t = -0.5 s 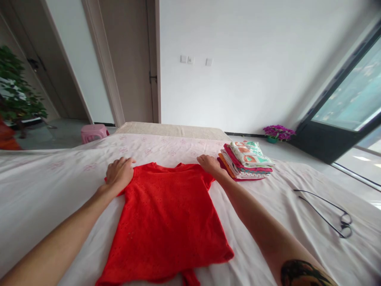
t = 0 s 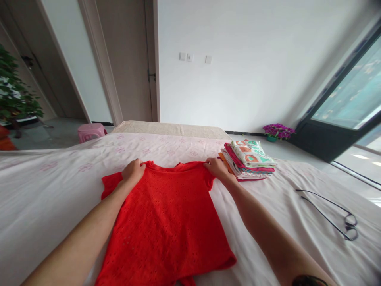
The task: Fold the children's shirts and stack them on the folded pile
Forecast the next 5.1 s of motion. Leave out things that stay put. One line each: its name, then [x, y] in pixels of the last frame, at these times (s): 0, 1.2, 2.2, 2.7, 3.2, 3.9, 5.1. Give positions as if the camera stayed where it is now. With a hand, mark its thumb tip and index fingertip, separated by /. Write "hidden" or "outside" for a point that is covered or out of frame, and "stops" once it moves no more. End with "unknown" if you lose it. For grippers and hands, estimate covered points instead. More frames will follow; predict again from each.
red children's T-shirt: [168, 218] [148, 223] [137, 211] [149, 205] [155, 245] [159, 227] [157, 225]
right hand: [205, 166]/[206, 167] [172, 192]/[163, 175] [178, 184]/[174, 184] [272, 154]/[246, 156] [208, 167]/[212, 175] [187, 179]/[187, 168] [192, 221]/[191, 200]

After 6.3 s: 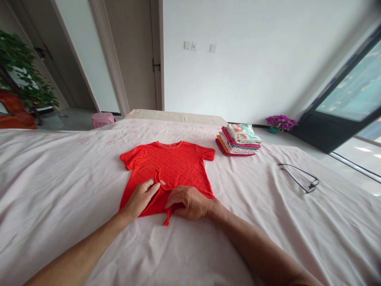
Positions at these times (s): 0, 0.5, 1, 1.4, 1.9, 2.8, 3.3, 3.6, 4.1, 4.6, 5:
red children's T-shirt: [168, 175] [168, 175] [168, 174] [168, 173] [167, 173] [167, 174] [167, 174] [166, 175] [166, 176] [169, 178] [172, 183]
left hand: [161, 183]/[165, 184] [160, 182]/[164, 182] [163, 181]/[167, 181] [168, 191]/[169, 185] [168, 202]/[172, 190] [166, 202]/[169, 200] [166, 203]/[170, 200] [167, 204]/[176, 201] [172, 210]/[181, 203] unknown
right hand: [175, 211]/[165, 210] [170, 200]/[169, 202] [165, 200]/[166, 195] [170, 198]/[173, 190] [176, 195]/[182, 200] [176, 193]/[181, 202] [178, 201]/[178, 199] [186, 200]/[183, 196] [217, 203]/[207, 199] [217, 169]/[210, 168] [213, 149]/[213, 149]

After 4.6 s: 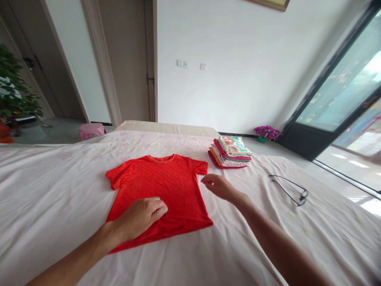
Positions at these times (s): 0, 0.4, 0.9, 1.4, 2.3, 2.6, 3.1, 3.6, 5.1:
right hand: [210, 185]/[203, 184] [205, 162]/[205, 162] [165, 155]/[168, 155] [165, 153]/[167, 151] [171, 161]/[175, 154] [171, 161]/[175, 154] [171, 161]/[175, 154] [171, 161]/[175, 154] [151, 164]/[153, 156]

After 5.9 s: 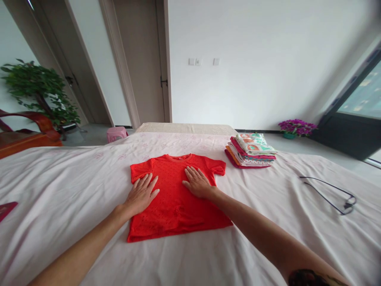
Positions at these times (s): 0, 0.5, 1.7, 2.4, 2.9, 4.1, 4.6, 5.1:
red children's T-shirt: [174, 195] [176, 192] [179, 193] hidden hidden [159, 192] [157, 190] [161, 197]
left hand: [157, 190]/[156, 177] [159, 219]/[166, 199] [164, 212]/[170, 194] [164, 212]/[169, 195] [188, 163]/[189, 165] [159, 152]/[157, 152] unknown
right hand: [183, 182]/[185, 170] [182, 204]/[181, 186] [209, 195]/[206, 180] unknown

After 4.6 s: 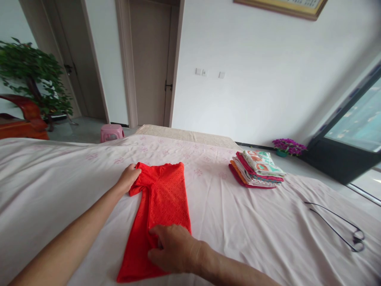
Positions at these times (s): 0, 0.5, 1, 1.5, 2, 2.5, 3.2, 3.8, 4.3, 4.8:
right hand: [156, 255]/[153, 248] [178, 164]/[176, 163] [175, 163]/[175, 161] [172, 165]/[174, 163] [181, 210]/[178, 207] [192, 266]/[193, 250] [194, 273]/[184, 268] outside/[149, 271] [144, 260]/[144, 265] [142, 284]/outside

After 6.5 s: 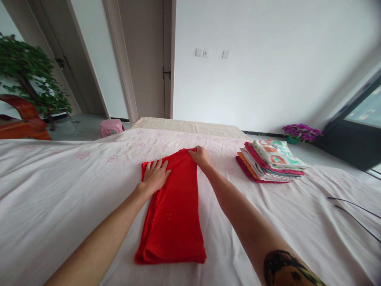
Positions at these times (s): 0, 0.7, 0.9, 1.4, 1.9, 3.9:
left hand: [169, 170]/[166, 161] [147, 224]/[162, 228] [133, 248]/[150, 255] [145, 235]/[160, 236] [148, 242]/[158, 250] [148, 167]/[142, 167]
right hand: [189, 151]/[193, 154] [215, 233]/[199, 231] [213, 254]/[194, 251] [218, 255]/[193, 255] [171, 198]/[169, 202] [164, 179]/[165, 166]

